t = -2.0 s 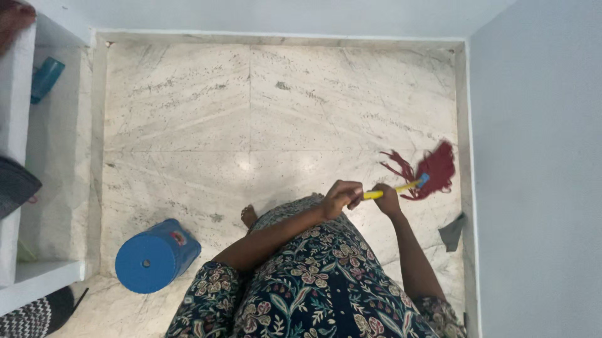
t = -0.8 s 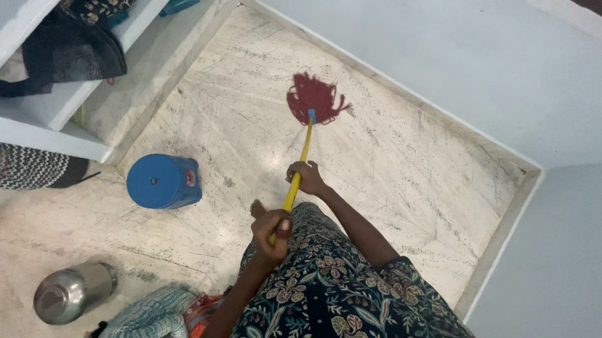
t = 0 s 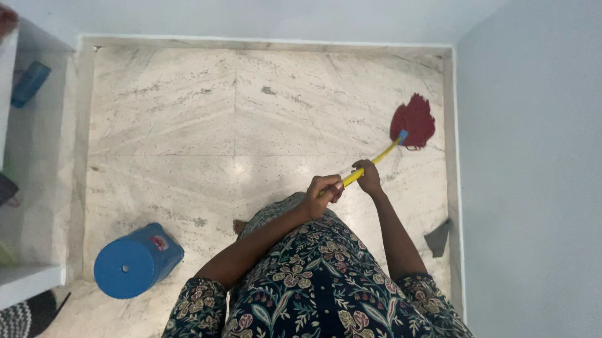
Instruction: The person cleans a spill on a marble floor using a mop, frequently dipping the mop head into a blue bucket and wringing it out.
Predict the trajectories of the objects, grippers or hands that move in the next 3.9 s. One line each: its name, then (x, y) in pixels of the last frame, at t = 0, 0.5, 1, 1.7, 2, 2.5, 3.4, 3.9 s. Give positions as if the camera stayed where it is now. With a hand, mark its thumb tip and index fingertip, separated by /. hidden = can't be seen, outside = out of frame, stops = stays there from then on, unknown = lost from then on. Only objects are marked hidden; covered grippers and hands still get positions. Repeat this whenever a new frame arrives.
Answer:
yellow-handled mop with red strings: (384, 153) (371, 210) (258, 139) (191, 162) (280, 100) (397, 142) (175, 157) (217, 168)
left hand: (338, 182)/(335, 195) (316, 183)/(317, 202) (179, 233)/(206, 235) (189, 265)/(189, 270) (234, 186)/(255, 172) (346, 168)/(342, 183) (178, 225)/(168, 227) (96, 252)/(90, 242)
right hand: (350, 170)/(352, 164) (338, 206)/(337, 198) (252, 176)/(244, 174) (216, 197)/(207, 196) (275, 134)/(269, 130) (359, 161)/(363, 153) (195, 196)/(175, 179) (213, 200)/(202, 188)

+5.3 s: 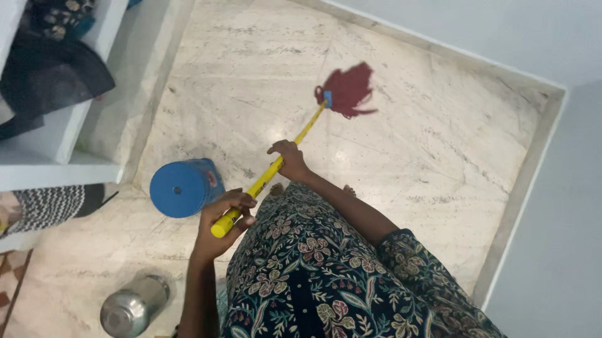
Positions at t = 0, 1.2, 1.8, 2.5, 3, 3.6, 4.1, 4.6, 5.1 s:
yellow-handled mop with red strings: (305, 131) (416, 199) (457, 227) (279, 123) (248, 143) (409, 137) (448, 239) (398, 172) (280, 109)
left hand: (253, 216)/(250, 208) (381, 228)/(377, 226) (430, 234)/(416, 238) (259, 216)/(269, 212) (299, 251)/(287, 239) (369, 177)/(371, 180) (419, 192)/(409, 206) (328, 154)/(335, 176) (229, 178)/(250, 183)
right hand: (272, 165)/(271, 153) (373, 201)/(379, 198) (412, 218)/(413, 212) (273, 161)/(265, 155) (267, 176)/(260, 173) (374, 153)/(376, 147) (414, 217)/(412, 215) (359, 179)/(357, 172) (275, 141)/(270, 131)

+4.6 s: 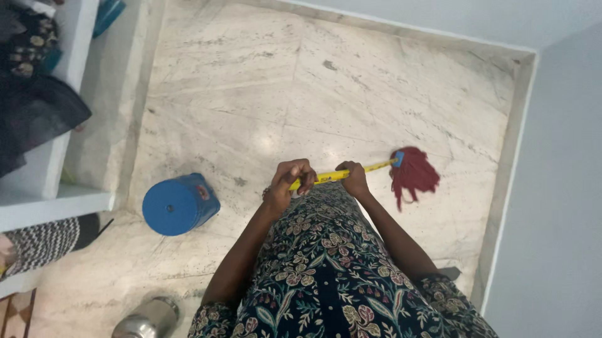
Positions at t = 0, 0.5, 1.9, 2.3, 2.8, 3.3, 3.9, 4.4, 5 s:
yellow-handled mop with red strings: (374, 167) (245, 125) (452, 197) (400, 169) (246, 133) (272, 126) (295, 161) (188, 147) (250, 127)
left hand: (294, 168)/(307, 186) (199, 210)/(224, 209) (425, 198)/(420, 213) (346, 155)/(354, 177) (278, 193)/(267, 150) (319, 162)/(312, 134) (357, 193)/(354, 184) (235, 160)/(226, 148) (312, 169)/(306, 146)
right hand: (342, 177)/(339, 170) (251, 154)/(245, 145) (417, 195)/(420, 192) (365, 170)/(364, 166) (281, 191)/(258, 157) (395, 144)/(358, 155) (480, 227)/(459, 233) (247, 170)/(255, 179) (354, 192)/(351, 202)

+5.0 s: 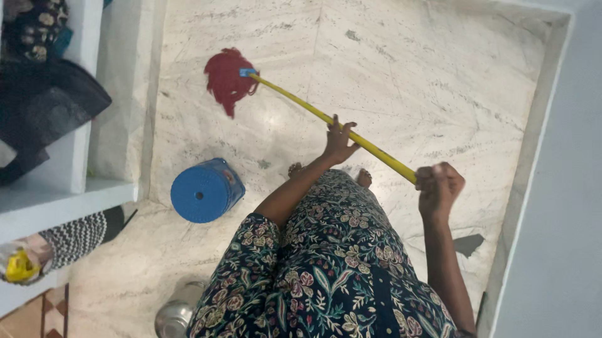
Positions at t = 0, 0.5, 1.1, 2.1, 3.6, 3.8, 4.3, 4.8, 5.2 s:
yellow-handled mop with red strings: (303, 103) (401, 115) (302, 85) (362, 141) (248, 114) (296, 120) (427, 157) (378, 114) (259, 82)
left hand: (362, 144)/(355, 120) (416, 189)/(421, 175) (345, 126)/(342, 114) (429, 190)/(430, 180) (307, 126)/(299, 118) (355, 147)/(352, 136) (455, 231)/(462, 216) (411, 166)/(409, 153) (307, 118)/(294, 116)
right hand: (438, 167)/(432, 179) (499, 254)/(484, 261) (406, 143)/(406, 157) (570, 229)/(560, 242) (347, 128)/(350, 138) (430, 143)/(430, 154) (574, 322)/(548, 328) (513, 197)/(504, 209) (317, 151)/(322, 133)

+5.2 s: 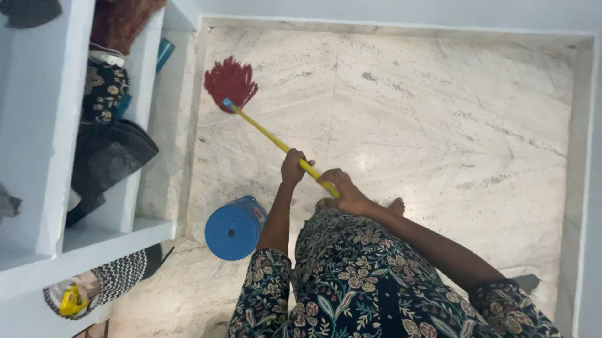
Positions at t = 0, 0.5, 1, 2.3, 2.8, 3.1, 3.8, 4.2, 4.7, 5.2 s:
yellow-handled mop with red strings: (268, 134) (298, 130) (420, 108) (411, 137) (514, 111) (508, 115) (398, 126) (474, 98) (585, 152) (486, 145)
left hand: (316, 161)/(304, 160) (353, 148)/(344, 147) (461, 178)/(454, 166) (360, 216)/(370, 205) (487, 163)/(478, 166) (463, 150)/(468, 164) (406, 218)/(391, 206) (438, 145)/(440, 149) (537, 146)/(532, 159) (378, 182)/(399, 172)
right hand: (324, 196)/(327, 179) (392, 181)/(375, 159) (489, 198)/(497, 182) (372, 176)/(367, 169) (460, 154)/(468, 134) (450, 147)/(451, 139) (371, 176)/(366, 164) (426, 130)/(427, 122) (507, 161)/(525, 140) (417, 183)/(407, 147)

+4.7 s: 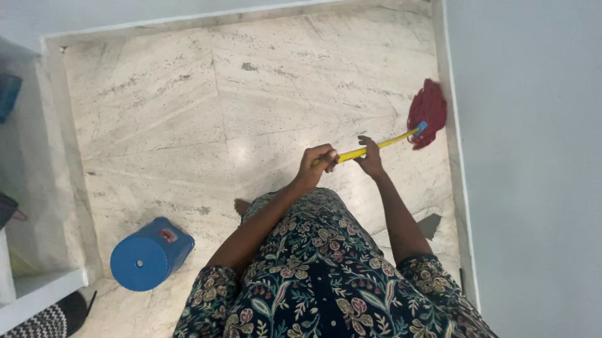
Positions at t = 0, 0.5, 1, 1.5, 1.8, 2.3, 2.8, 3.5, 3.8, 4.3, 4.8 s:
yellow-handled mop with red strings: (388, 143) (286, 160) (209, 191) (341, 147) (402, 152) (317, 155) (138, 193) (171, 155) (280, 114) (410, 189) (413, 136)
left hand: (334, 151)/(336, 162) (119, 247)/(162, 222) (103, 334)/(127, 304) (291, 179)/(298, 184) (351, 171)/(357, 189) (224, 213)/(250, 210) (121, 335)/(144, 300) (168, 245)/(167, 244) (267, 180)/(265, 183) (380, 201)/(373, 209) (396, 184)/(388, 188)
right hand: (349, 156)/(357, 134) (253, 202)/(242, 167) (203, 214)/(208, 215) (324, 147)/(323, 158) (375, 157)/(370, 160) (288, 165)/(286, 167) (160, 219)/(165, 223) (195, 156)/(208, 168) (285, 120)/(284, 132) (389, 180)/(382, 181) (390, 143)/(387, 137)

